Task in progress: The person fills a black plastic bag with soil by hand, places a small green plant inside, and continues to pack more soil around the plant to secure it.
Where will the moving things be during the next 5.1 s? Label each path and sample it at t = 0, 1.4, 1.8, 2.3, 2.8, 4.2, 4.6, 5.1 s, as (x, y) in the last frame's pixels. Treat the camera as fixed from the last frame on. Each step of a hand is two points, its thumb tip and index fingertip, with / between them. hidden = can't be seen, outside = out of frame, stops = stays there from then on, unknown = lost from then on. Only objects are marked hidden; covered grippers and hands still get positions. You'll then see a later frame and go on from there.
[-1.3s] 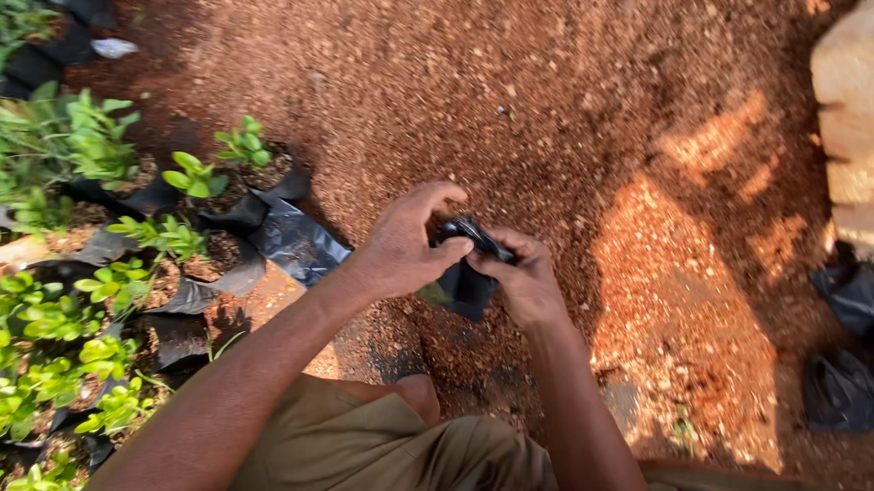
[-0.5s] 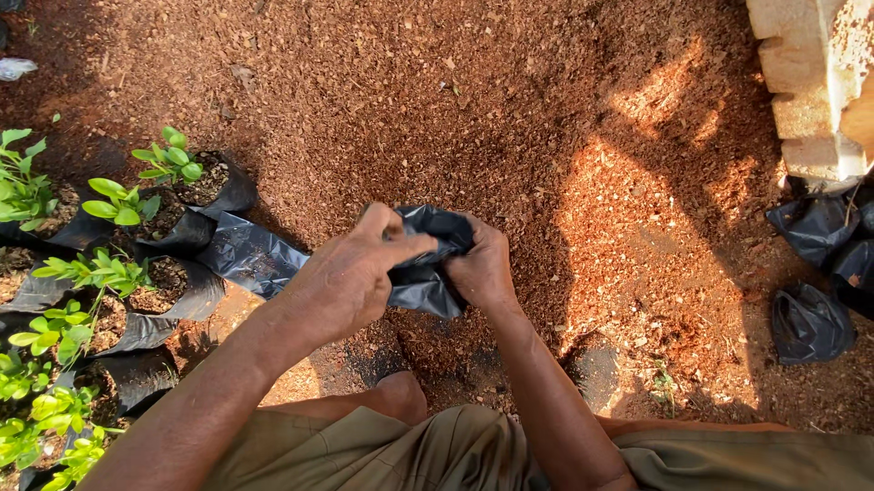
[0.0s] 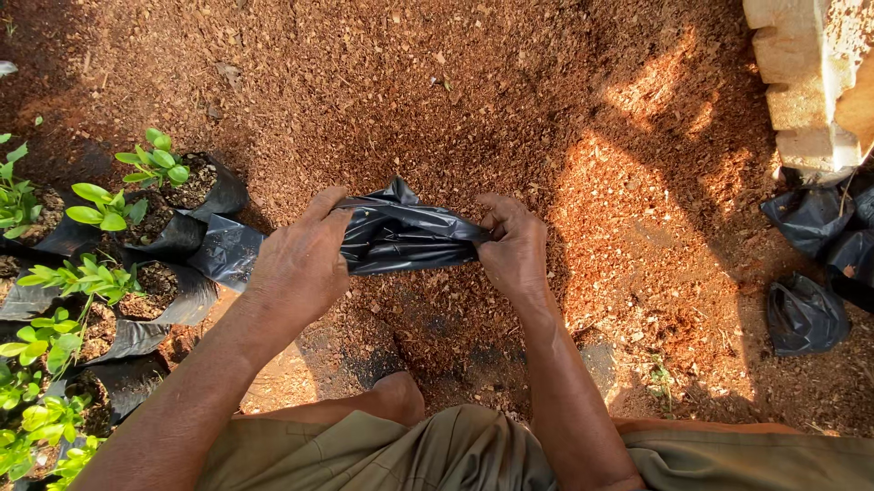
black plastic planting bag: (407, 235) (338, 177) (355, 198) (413, 247) (423, 268) (441, 256) (435, 265) (453, 265)
left hand: (331, 257)/(348, 208) (313, 233)/(314, 173) (317, 254)/(319, 190) (382, 295)/(391, 241) (399, 305)/(401, 263) (416, 296)/(420, 244) (420, 306)/(419, 252) (442, 300)/(444, 254)
right hand: (478, 232)/(478, 202) (441, 352)/(428, 344) (447, 249)/(458, 199) (482, 286)/(473, 276) (493, 169)/(476, 159) (734, 299)/(718, 301) (548, 223)/(586, 231) (607, 173)/(576, 152)

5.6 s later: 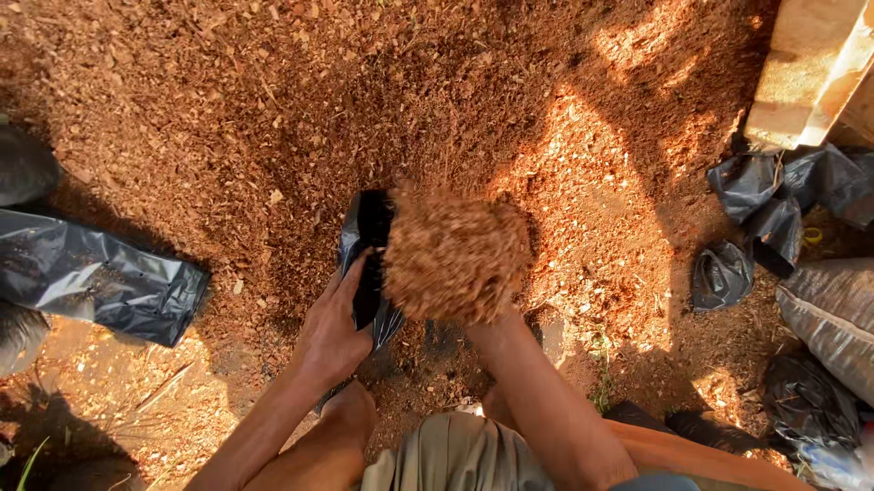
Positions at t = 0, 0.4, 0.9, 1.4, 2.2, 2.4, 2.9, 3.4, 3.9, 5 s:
black plastic planting bag: (366, 266) (369, 290) (362, 284) (364, 280) (352, 281) (352, 279) (339, 294) (351, 283) (349, 300) (355, 322)
left hand: (365, 329)/(359, 257) (360, 318)/(363, 317) (338, 321)/(304, 262) (347, 323)/(327, 268) (351, 293)/(349, 251) (331, 314)/(326, 257) (308, 326)/(301, 284) (300, 316)/(281, 287) (306, 349)/(269, 296) (324, 360)/(270, 312)
right hand: (493, 218)/(442, 200) (398, 259)/(380, 258) (488, 209)/(476, 238) (490, 173)/(451, 169) (440, 217)/(385, 222) (374, 271)/(373, 250) (351, 304)/(339, 293) (411, 275)/(415, 282) (404, 280)/(409, 272) (549, 130)/(505, 117)

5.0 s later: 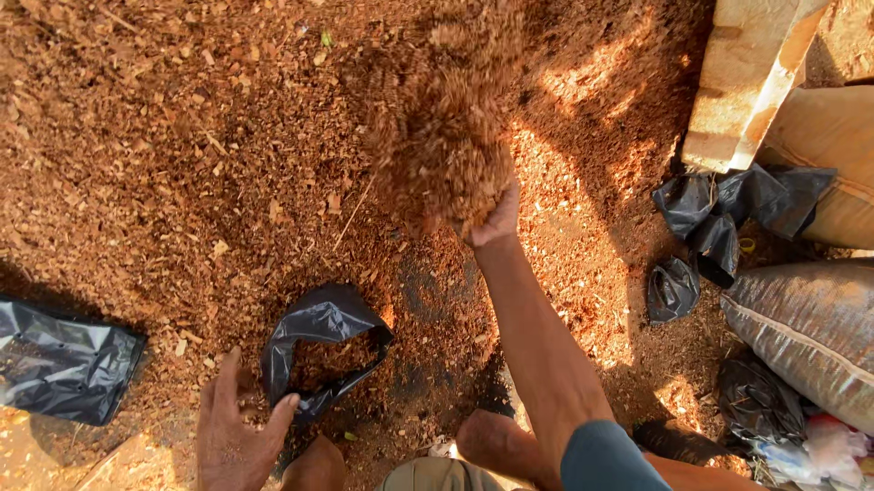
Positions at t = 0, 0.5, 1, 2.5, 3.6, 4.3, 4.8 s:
black plastic planting bag: (325, 352) (322, 348) (320, 354) (318, 341) (298, 334) (311, 364) (319, 356)
left hand: (294, 397)/(232, 350) (293, 385)/(293, 362) (287, 394)/(282, 336) (275, 368)/(264, 358) (289, 380)/(219, 364) (247, 406)/(203, 349) (255, 415)/(223, 358)
right hand: (503, 151)/(461, 141) (414, 409)/(359, 344) (337, 390)/(336, 349) (438, 343)/(429, 329) (747, 399)/(750, 370) (381, 352)/(384, 355) (390, 351)/(393, 357)

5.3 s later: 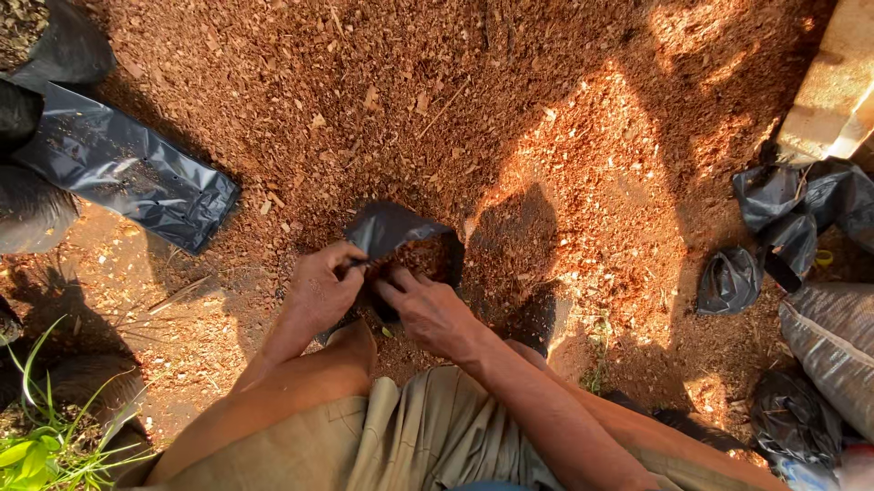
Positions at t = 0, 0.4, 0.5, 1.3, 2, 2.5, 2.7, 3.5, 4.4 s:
black plastic planting bag: (403, 252) (393, 242) (399, 233) (392, 238) (390, 239) (393, 264) (384, 258) (393, 262) (386, 279)
left hand: (359, 270)/(366, 260) (377, 285)/(381, 268) (374, 273)/(361, 244) (353, 257)/(358, 268) (370, 268)/(351, 280) (334, 266)/(331, 279) (342, 282)/(329, 281) (368, 301)/(371, 276) (354, 274)/(376, 227)
right hand: (406, 311)/(382, 277) (384, 280)/(382, 269) (381, 250)/(381, 250) (390, 275)/(386, 247) (409, 241)/(420, 218) (436, 268)/(455, 237) (418, 231)/(422, 217) (443, 87)/(428, 113) (433, 231)/(408, 240)

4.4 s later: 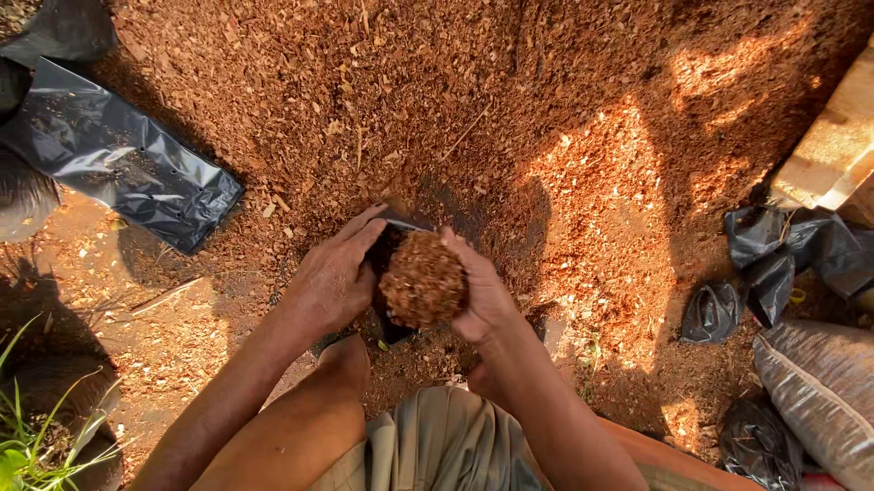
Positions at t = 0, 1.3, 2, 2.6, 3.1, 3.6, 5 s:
black plastic planting bag: (396, 276) (393, 257) (391, 254) (386, 255) (384, 253) (397, 265) (373, 277)
small green plant with grass in a black bag: (52, 443) (52, 443) (52, 443) (52, 443) (52, 443) (52, 443) outside
left hand: (361, 269)/(387, 219) (329, 261)/(331, 206) (346, 251)/(307, 188) (327, 245)/(331, 198) (323, 244)/(315, 198) (381, 302)/(343, 229) outside
right hand: (449, 226)/(418, 233) (454, 266)/(455, 262) (436, 260)/(464, 234) (427, 275)/(404, 256) (369, 242)/(354, 228) (400, 276)/(395, 260) (377, 326)/(366, 295)

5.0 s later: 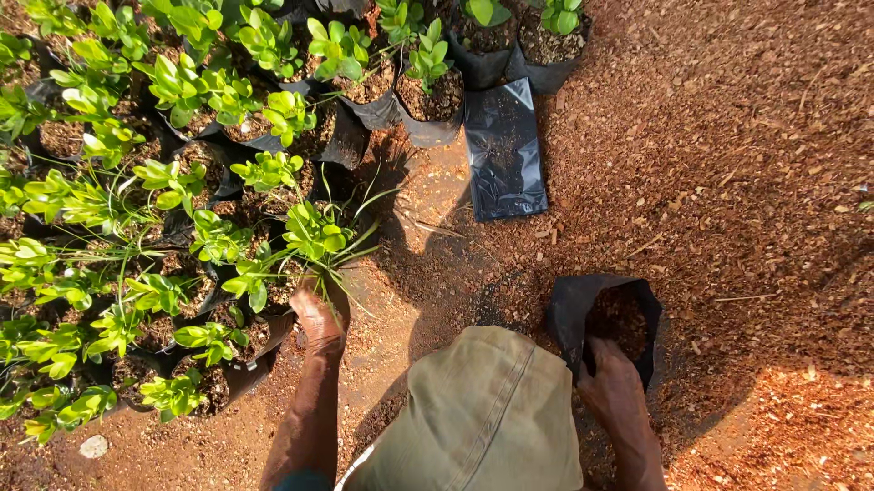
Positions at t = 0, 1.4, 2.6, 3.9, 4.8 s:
black plastic planting bag: (608, 327) outside stops
left hand: (322, 293)/(319, 273) outside outside outside outside
right hand: (579, 361)/(585, 335) outside outside outside outside

